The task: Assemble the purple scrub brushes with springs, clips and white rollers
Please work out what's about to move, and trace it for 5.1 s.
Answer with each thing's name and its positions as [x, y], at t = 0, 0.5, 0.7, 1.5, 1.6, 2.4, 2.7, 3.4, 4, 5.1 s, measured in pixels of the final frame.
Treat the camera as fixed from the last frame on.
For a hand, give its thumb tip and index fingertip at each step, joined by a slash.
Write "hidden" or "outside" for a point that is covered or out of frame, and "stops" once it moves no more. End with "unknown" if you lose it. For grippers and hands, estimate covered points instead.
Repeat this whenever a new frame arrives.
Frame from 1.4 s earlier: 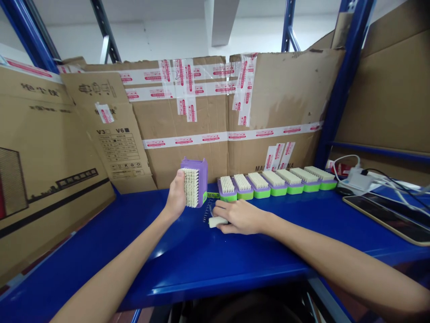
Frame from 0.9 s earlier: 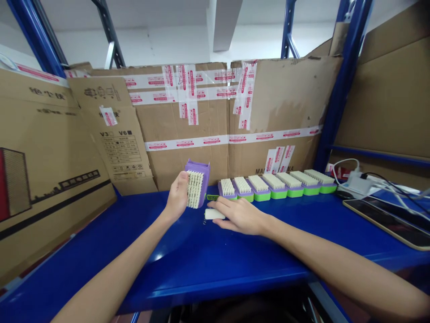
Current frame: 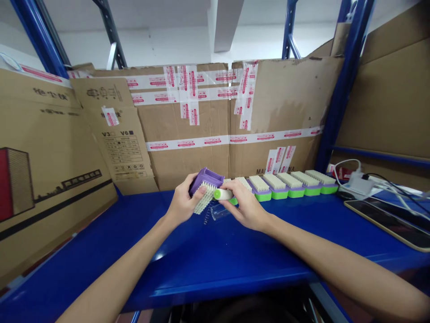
purple scrub brush: [205, 188] [206, 189] [206, 189] [205, 186] [205, 186] [202, 183] [203, 182] [208, 186] [216, 203] [227, 216]
white roller with green cap: [224, 194] [225, 190] [225, 189] [224, 191] [223, 192] [222, 196] [228, 191] [238, 179] [240, 176] [224, 186]
left hand: [206, 186]/[204, 176] [208, 186]/[206, 177] [208, 185]/[205, 176] [205, 184]/[199, 174] [206, 185]/[199, 173] [209, 195]/[195, 173] [208, 194]/[196, 172] [210, 194]/[200, 173] [221, 200]/[213, 175] [227, 212]/[219, 190]
right hand: [222, 201]/[220, 192] [223, 197]/[221, 187] [223, 196]/[222, 186] [223, 198]/[224, 189] [223, 199]/[223, 189] [222, 203]/[219, 192] [228, 195]/[225, 188] [238, 183]/[238, 175] [239, 183]/[238, 168] [227, 192]/[227, 182]

